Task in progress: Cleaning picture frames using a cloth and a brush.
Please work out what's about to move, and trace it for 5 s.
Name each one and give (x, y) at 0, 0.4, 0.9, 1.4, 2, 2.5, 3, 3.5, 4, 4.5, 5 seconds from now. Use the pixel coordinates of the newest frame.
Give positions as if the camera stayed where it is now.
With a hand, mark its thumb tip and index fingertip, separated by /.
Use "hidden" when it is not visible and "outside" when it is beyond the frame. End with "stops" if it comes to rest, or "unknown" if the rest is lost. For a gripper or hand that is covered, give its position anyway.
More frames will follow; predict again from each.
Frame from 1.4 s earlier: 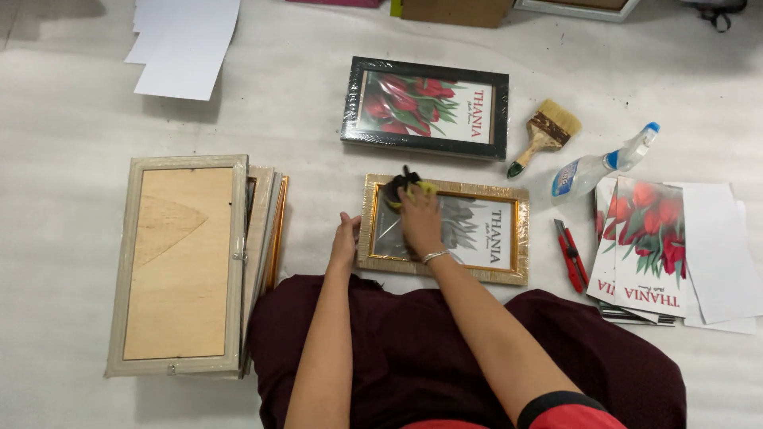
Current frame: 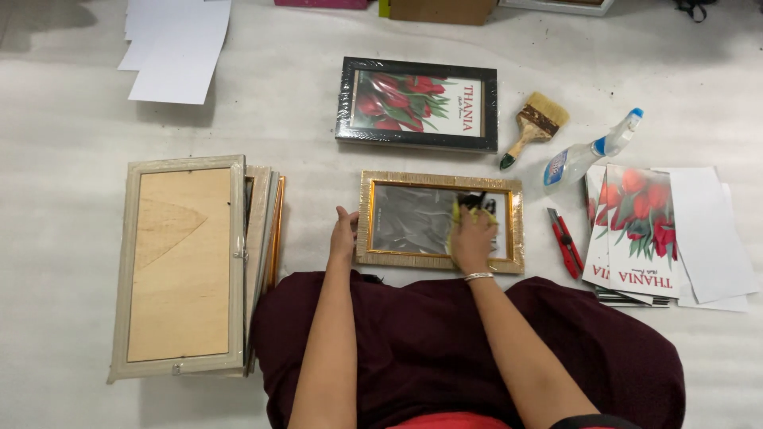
yellow and black cloth: (472, 211) (388, 227) (470, 219) (407, 200) (417, 181) (434, 204) (406, 198) (499, 214) (373, 230) (489, 209) (456, 228)
right hand: (456, 227)/(461, 208) (399, 250)/(386, 229) (461, 239)/(467, 222) (409, 223)/(404, 202) (406, 199)/(412, 179) (436, 228)/(426, 207) (398, 222)/(394, 200) (495, 242)/(495, 221) (381, 256)/(365, 236) (488, 233)/(482, 211) (459, 254)/(447, 236)

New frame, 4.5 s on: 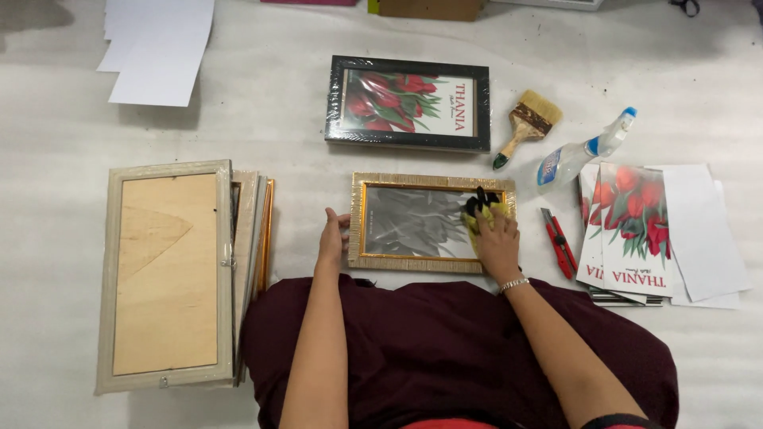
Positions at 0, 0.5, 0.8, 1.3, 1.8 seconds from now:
yellow and black cloth: (483, 209) (450, 229) (445, 213) (390, 239) (386, 201)
right hand: (483, 233)/(476, 212) (454, 255)/(442, 237) (451, 225)/(437, 209) (401, 262)/(384, 253) (390, 221)/(374, 210)

